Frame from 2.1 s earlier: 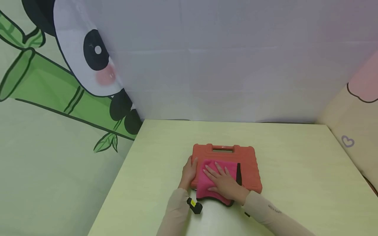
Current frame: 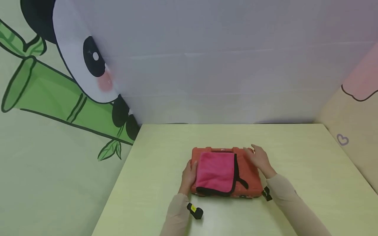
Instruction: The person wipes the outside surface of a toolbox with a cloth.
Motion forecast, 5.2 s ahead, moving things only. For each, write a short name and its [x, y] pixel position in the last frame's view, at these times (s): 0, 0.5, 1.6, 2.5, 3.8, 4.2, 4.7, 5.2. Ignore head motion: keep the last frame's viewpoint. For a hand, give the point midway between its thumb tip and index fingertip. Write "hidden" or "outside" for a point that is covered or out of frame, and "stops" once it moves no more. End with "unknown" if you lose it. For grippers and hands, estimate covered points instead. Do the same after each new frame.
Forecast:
pink cloth with black trim: [217, 173] [217, 173] [223, 176] [200, 181] [201, 181] [200, 179] [203, 163] [201, 163]
left hand: [189, 159] [194, 161] [230, 164] [199, 167] [197, 169] [199, 166] [200, 153] [198, 152]

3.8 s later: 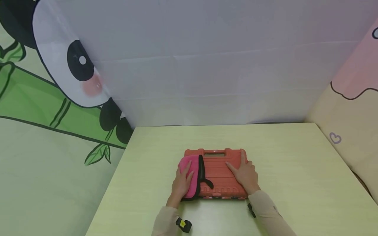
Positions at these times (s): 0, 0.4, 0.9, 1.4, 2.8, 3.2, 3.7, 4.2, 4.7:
pink cloth with black trim: [191, 177] [190, 175] [192, 160] [190, 160] [188, 189] [190, 186] [190, 171] [191, 158] [190, 161]
left hand: [187, 166] [188, 163] [189, 150] [187, 149] [183, 176] [185, 173] [186, 159] [186, 148] [185, 150]

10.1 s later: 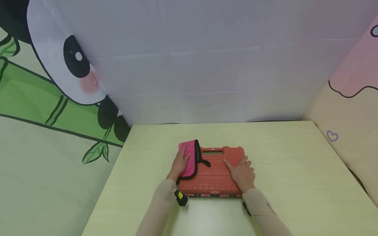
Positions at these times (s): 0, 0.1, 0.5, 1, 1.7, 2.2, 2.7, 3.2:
pink cloth with black trim: [189, 160] [189, 161] [189, 179] [190, 196] [189, 184] [189, 166] [188, 167] [187, 179]
left hand: [183, 149] [184, 151] [184, 165] [183, 180] [184, 167] [185, 153] [183, 155] [182, 164]
right hand: [230, 159] [231, 159] [235, 162] [236, 163] [234, 165] [233, 169] stops

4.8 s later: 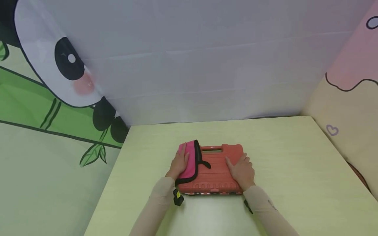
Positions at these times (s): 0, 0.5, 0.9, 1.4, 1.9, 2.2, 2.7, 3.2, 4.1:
pink cloth with black trim: [188, 161] [187, 162] [186, 170] [184, 189] [185, 203] [185, 193] [188, 182] [188, 182] [182, 190]
left hand: [182, 148] [180, 150] [179, 157] [176, 174] [179, 187] [185, 178] [191, 165] [193, 167] [171, 181]
right hand: [231, 156] [230, 158] [229, 159] [229, 159] [229, 158] [231, 156] [232, 156] [231, 156] [202, 152]

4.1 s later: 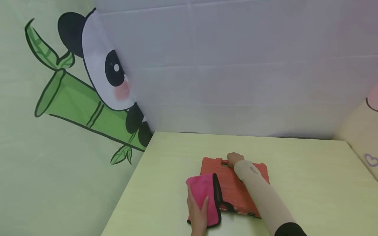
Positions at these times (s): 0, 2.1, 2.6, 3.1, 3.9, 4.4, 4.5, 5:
pink cloth with black trim: [204, 199] hidden [233, 178] [234, 178] [220, 180] [220, 184] [222, 185] [249, 181]
right hand: [225, 164] [220, 205] [231, 221] [232, 170] [200, 170] [199, 173] [201, 173] [227, 171]

